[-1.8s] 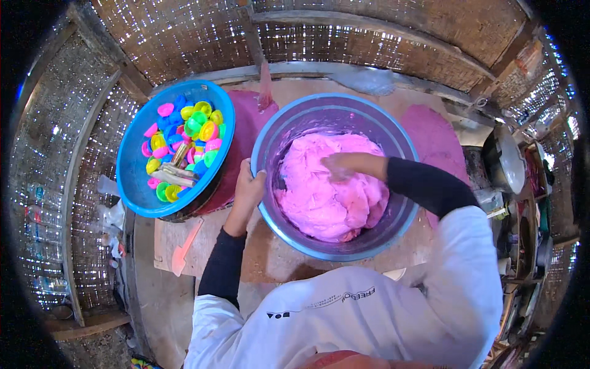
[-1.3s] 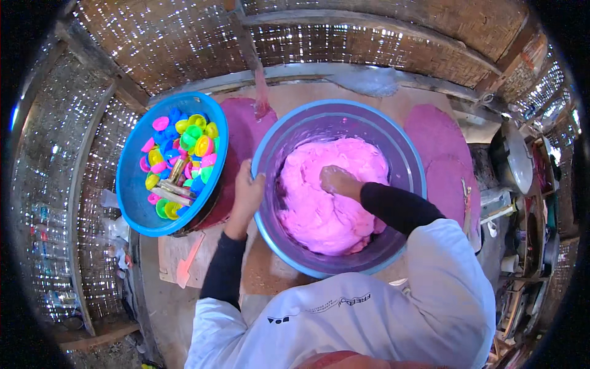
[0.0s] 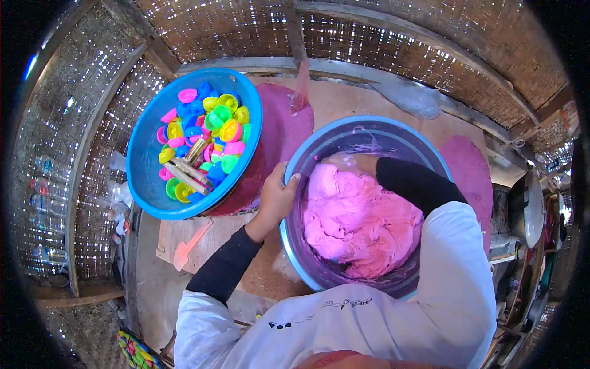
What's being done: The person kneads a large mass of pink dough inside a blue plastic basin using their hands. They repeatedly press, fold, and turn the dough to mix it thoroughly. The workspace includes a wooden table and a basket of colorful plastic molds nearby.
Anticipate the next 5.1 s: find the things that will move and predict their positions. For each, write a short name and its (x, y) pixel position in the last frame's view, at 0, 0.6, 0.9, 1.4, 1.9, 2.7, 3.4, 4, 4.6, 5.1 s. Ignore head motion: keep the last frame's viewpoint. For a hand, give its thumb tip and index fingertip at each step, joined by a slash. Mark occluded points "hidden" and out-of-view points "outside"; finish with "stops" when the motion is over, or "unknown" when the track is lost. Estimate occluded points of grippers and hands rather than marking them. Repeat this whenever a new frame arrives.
blue plastic mixing basin: (367, 208) (371, 209) (376, 211) (375, 210) (376, 213) (380, 217) (377, 213) (378, 214) (380, 221) (375, 213)
pink dough: (360, 220) (370, 218) (373, 218) (364, 213) (367, 217) (373, 222) (368, 220) (374, 224) (368, 222) (366, 216)
left hand: (297, 176)/(292, 165) (296, 171)/(291, 161) (303, 180)/(298, 167) (298, 177)/(294, 166) (303, 182)/(298, 171) (298, 180)/(281, 162) (316, 175)/(308, 164) (312, 165)/(305, 157) (315, 175)/(306, 166) (308, 167)/(301, 160)
right hand: (330, 168)/(328, 169) (352, 268)/(335, 248) (369, 246)/(364, 223) (339, 189)/(337, 183) (349, 231)/(357, 220) (404, 208)/(395, 198) (370, 157)/(360, 168) (356, 274)/(344, 239) (356, 215)/(351, 208) (357, 204)/(363, 202)

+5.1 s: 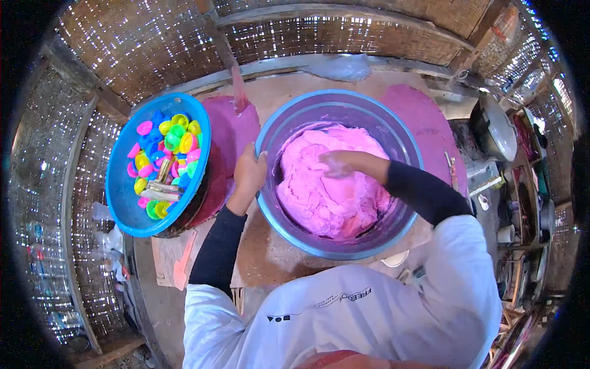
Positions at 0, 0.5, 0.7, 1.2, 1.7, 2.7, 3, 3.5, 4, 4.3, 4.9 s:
blue plastic mixing basin: (338, 174) (343, 177) (343, 170) (352, 178) (345, 172) (348, 178) (349, 178) (347, 176) (347, 173) (346, 171) (348, 176)
pink dough: (334, 183) (337, 187) (334, 178) (343, 184) (340, 186) (342, 185) (340, 189) (339, 184) (340, 191) (338, 192) (343, 194)
left hand: (264, 153)/(257, 150) (270, 161)/(263, 153) (271, 175)/(265, 164) (282, 151)/(273, 145) (284, 154)/(275, 149) (278, 149)/(269, 145) (282, 153)/(273, 150) (276, 150)/(270, 148) (283, 154)/(275, 151) (282, 151)/(274, 150) (277, 146)/(269, 144)
right hand: (321, 174)/(327, 171) (313, 181)/(320, 175) (308, 171)/(312, 167) (389, 142)/(381, 143) (335, 130)/(329, 142) (349, 230)/(342, 210) (328, 189)/(323, 178) (340, 153)/(340, 157) (358, 138)/(358, 145) (327, 142)/(328, 151) (321, 238)/(307, 214)

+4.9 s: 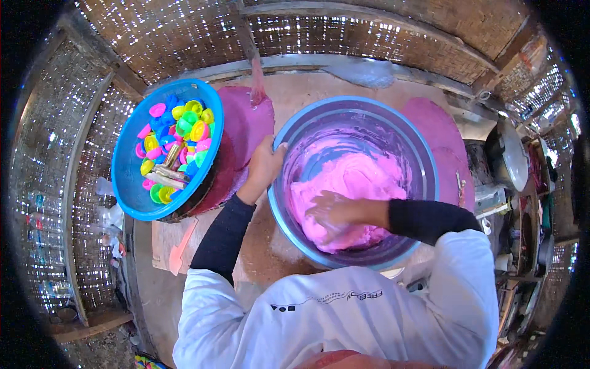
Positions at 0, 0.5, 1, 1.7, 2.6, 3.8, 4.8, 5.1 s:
pink dough: (348, 200) (346, 202) (345, 194) (340, 187) (347, 199) (348, 199) (345, 208) (347, 206)
left hand: (286, 145)/(278, 142) (290, 152)/(281, 152) (285, 146)/(280, 143) (281, 184)/(274, 177) (286, 163)/(278, 149) (280, 159)/(280, 150) (277, 154)/(274, 146) (279, 154)/(279, 144)
right hand: (320, 242)/(309, 216) (352, 200)/(341, 192) (326, 166)/(328, 167) (311, 166)/(311, 161) (384, 161)/(371, 164) (395, 172)/(386, 168) (306, 214)/(293, 206) (360, 250)/(347, 225)

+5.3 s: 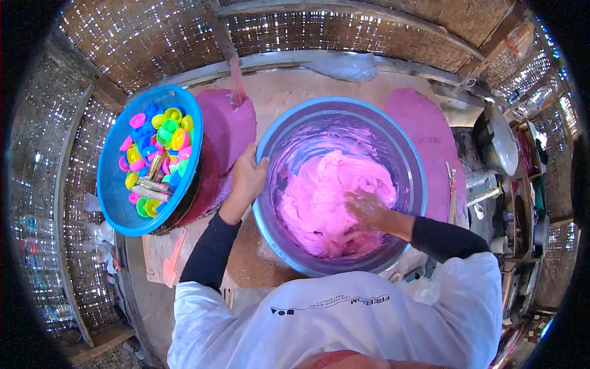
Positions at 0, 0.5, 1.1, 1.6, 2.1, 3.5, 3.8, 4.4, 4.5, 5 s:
pink dough: (336, 203) (330, 193) (331, 195) (336, 186) (339, 193) (341, 196) (337, 197) (339, 192) (341, 193) (336, 185)
left hand: (264, 160)/(261, 150) (261, 156)/(257, 145) (261, 164)/(258, 154) (277, 228)/(261, 214) (275, 159)/(267, 157) (267, 160)/(261, 153) (270, 161)/(261, 155) (268, 157)/(259, 156) (272, 160)/(263, 157) (270, 162)/(261, 159)
right hand: (349, 227)/(341, 206) (306, 156)/(307, 155) (324, 200)/(331, 191) (311, 197)/(308, 195) (366, 147)/(363, 146) (353, 221)/(343, 214) (322, 180)/(321, 177) (351, 210)/(355, 204) (345, 220)/(352, 214) (308, 168)/(309, 163)

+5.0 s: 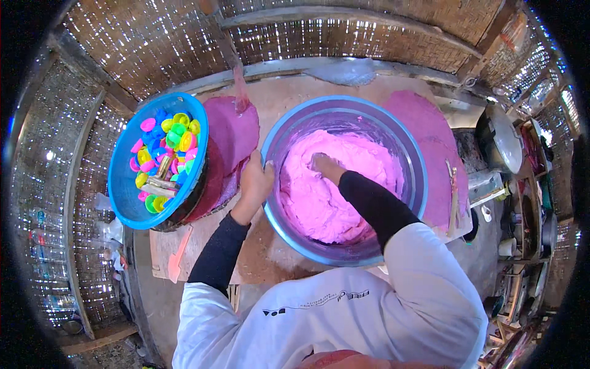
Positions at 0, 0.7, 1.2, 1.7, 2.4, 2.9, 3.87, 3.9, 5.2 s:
blue plastic mixing basin: (344, 181) (343, 177) (339, 174) (341, 181) (345, 181) (346, 182) (338, 177) (336, 177) (330, 180)
pink dough: (338, 187) (341, 193) (340, 192) (338, 207) (348, 195) (343, 190) (333, 182) (330, 183) (335, 198)
left hand: (271, 163)/(262, 160) (276, 171)/(264, 158) (277, 168)/(263, 156) (270, 163)/(261, 158) (272, 163)/(263, 159) (273, 162)/(265, 155) (277, 207)/(268, 192) (280, 223)/(270, 207) (269, 154)/(262, 149)
right hand: (311, 170)/(311, 166) (367, 141)/(362, 145) (322, 143)/(320, 148) (295, 190)/(292, 193) (354, 208)/(341, 194) (316, 161)/(317, 162) (296, 197)/(298, 192) (297, 205)/(297, 200) (305, 145)/(305, 155)

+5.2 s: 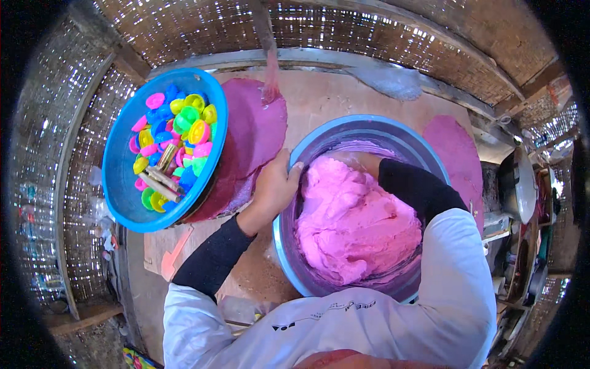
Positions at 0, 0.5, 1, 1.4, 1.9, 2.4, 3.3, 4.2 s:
pink dough: (356, 220) (358, 221) (361, 221) (355, 209) (363, 213) (347, 200) (350, 208) (351, 220)
left hand: (297, 165)/(290, 156) (296, 159)/(288, 151) (298, 162)/(291, 155) (297, 169)/(286, 160) (295, 171)/(290, 162) (299, 263)/(290, 255) (287, 179)/(276, 173) (281, 171)/(275, 164)
right hand: (335, 156)/(332, 166) (306, 229)/(313, 221) (379, 246)/(366, 232) (341, 185)/(342, 184) (337, 240)/(350, 235) (329, 218)/(328, 215) (362, 158)/(359, 162) (368, 265)/(354, 243)

